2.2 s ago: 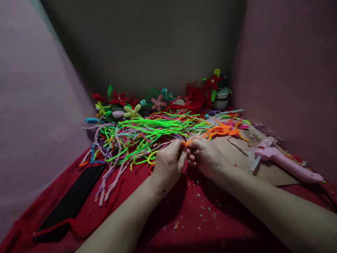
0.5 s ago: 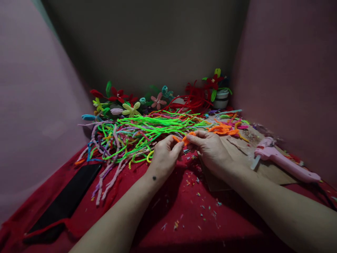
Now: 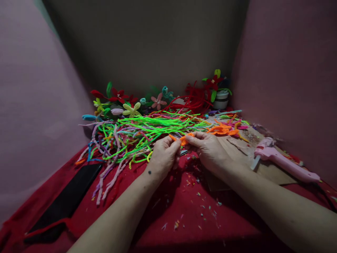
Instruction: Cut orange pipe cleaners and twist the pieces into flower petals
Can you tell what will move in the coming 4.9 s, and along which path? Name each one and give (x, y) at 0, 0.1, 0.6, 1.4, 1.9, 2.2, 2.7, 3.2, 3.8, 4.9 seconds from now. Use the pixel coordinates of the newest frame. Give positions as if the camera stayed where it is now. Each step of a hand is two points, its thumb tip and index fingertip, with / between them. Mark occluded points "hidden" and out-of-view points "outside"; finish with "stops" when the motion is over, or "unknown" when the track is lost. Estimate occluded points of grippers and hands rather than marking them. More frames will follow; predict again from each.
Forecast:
orange pipe cleaner petal: (184, 139) (184, 137) (184, 137) (187, 137) (192, 136) (189, 137) (193, 135) (193, 135) (190, 138) (182, 123)
left hand: (183, 140)/(182, 147) (183, 140)/(181, 146) (183, 140)/(181, 144) (187, 141)/(183, 142) (187, 145)/(187, 145) (184, 142)/(184, 145) (184, 147)/(183, 149) (184, 148)/(184, 154) (191, 153)/(189, 159) (178, 137)/(178, 143)
right hand: (187, 138)/(186, 140) (185, 140)/(184, 142) (184, 142)/(185, 146) (186, 139)/(187, 145) (186, 140)/(191, 147) (188, 138)/(188, 144) (188, 139)/(190, 147) (189, 139)/(187, 142) (190, 130)/(190, 135) (190, 132)/(185, 143)

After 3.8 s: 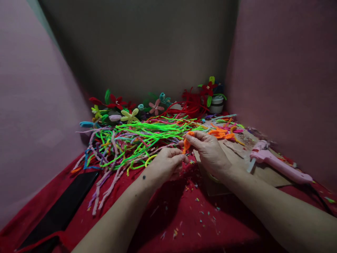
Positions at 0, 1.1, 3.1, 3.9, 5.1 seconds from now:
orange pipe cleaner petal: (187, 143) (179, 129) hidden hidden hidden
left hand: (189, 158)/(186, 164) (175, 142)/(175, 148) (164, 140)/(165, 129) (151, 141)/(155, 129) (154, 145)/(156, 141)
right hand: (187, 136)/(186, 140) (186, 137)/(182, 148) (162, 189)/(174, 201) (162, 192)/(175, 201) (163, 192)/(176, 202)

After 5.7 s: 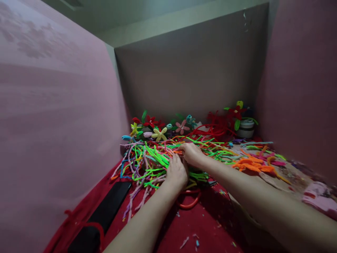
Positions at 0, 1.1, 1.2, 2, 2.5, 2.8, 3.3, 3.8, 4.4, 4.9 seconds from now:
long orange pipe cleaner: (179, 151) (218, 106) (218, 119) (215, 164) (200, 157) (198, 155) (195, 150) (205, 162) (213, 171) (219, 169)
left hand: (183, 166)/(183, 158) (183, 165)/(186, 156) (182, 164)/(185, 154) (208, 180)/(206, 152) (186, 151)/(187, 164) (180, 148)/(180, 157) (183, 149)/(182, 156) (194, 158)/(194, 166) (199, 162)/(197, 171) (203, 167)/(203, 170)
right hand: (184, 154)/(181, 154) (216, 109)/(218, 105) (217, 122)/(218, 118) (217, 154)/(215, 155) (227, 150)/(223, 152) (225, 151)/(219, 148) (227, 153)/(218, 151) (222, 156)/(213, 153) (206, 170)/(202, 173) (209, 167)/(208, 176)

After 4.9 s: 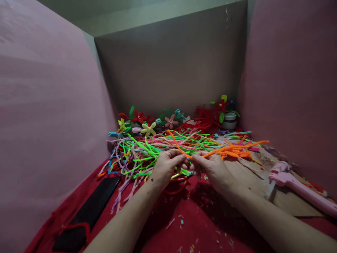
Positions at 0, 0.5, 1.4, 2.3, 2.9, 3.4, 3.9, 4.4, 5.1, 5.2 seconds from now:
long orange pipe cleaner: (201, 157) (198, 160) (192, 151) (190, 161) (187, 163) (191, 161) (183, 151) (179, 150) stops
left hand: (188, 156)/(188, 159) (185, 159)/(187, 164) (174, 143)/(172, 144) (187, 154)/(186, 155) (186, 153)/(188, 154) (190, 156)/(192, 156) (192, 156)/(192, 157) (188, 154)/(189, 153) (187, 153)/(181, 160) (186, 152)/(181, 159)
right hand: (192, 156)/(192, 164) (193, 158)/(195, 166) (210, 142)/(207, 147) (186, 163)/(190, 171) (190, 161)/(191, 166) (198, 154)/(199, 155) (190, 161)/(195, 163) (190, 160)/(191, 163) (186, 167)/(190, 172) (186, 169)/(190, 172)

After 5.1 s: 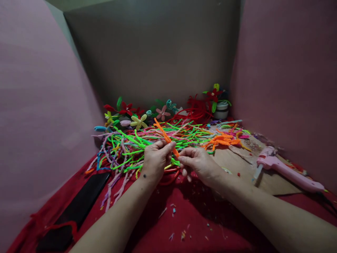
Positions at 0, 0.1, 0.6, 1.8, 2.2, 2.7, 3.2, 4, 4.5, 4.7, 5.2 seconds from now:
long orange pipe cleaner: (168, 140) (169, 141) (173, 145) (178, 146) (177, 145) (173, 156) (172, 147) (177, 150) (178, 154) (179, 159) (181, 148)
left hand: (178, 143)/(172, 151) (177, 143)/(171, 150) (180, 146)/(175, 152) (180, 149)/(179, 151) (181, 152)/(183, 152) (178, 157)/(173, 165) (178, 154)/(180, 153) (178, 150)/(174, 155) (179, 155)/(175, 162) (178, 154)/(175, 160) (187, 155)/(181, 161)
right hand: (176, 158)/(181, 162) (176, 159)/(181, 162) (178, 156)/(177, 162) (181, 152)/(180, 157) (182, 154)/(182, 159) (181, 162)/(182, 169) (180, 153)/(181, 162) (178, 154)/(180, 164) (183, 154)/(177, 152) (180, 157)/(183, 167) (182, 151)/(183, 153)

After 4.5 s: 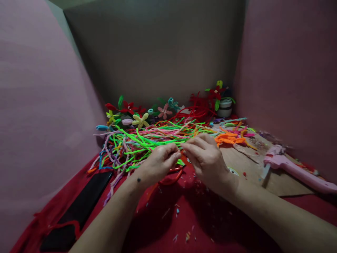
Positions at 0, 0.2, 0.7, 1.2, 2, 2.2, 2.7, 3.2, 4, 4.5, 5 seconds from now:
long orange pipe cleaner: (181, 153) (182, 158) (184, 146) (184, 149) (188, 146) (188, 147) (188, 148) (191, 149) (186, 151) (189, 152) (191, 150)
left hand: (182, 154)/(178, 161) (180, 153)/(178, 159) (190, 154)/(184, 160) (189, 160)/(188, 163) (186, 150)/(183, 157) (188, 158)/(183, 164) (187, 149)/(185, 152) (189, 149)/(188, 157) (192, 157)/(184, 155) (188, 162)/(187, 153) (189, 167)/(191, 164)
right hand: (186, 152)/(180, 151) (182, 156)/(186, 166) (185, 149)/(186, 152) (184, 152)/(185, 153) (188, 145)/(186, 146) (188, 145)/(187, 147) (189, 146)/(187, 151) (189, 148)/(189, 153) (186, 151)/(188, 155) (187, 149)/(187, 149) (190, 144)/(192, 146)

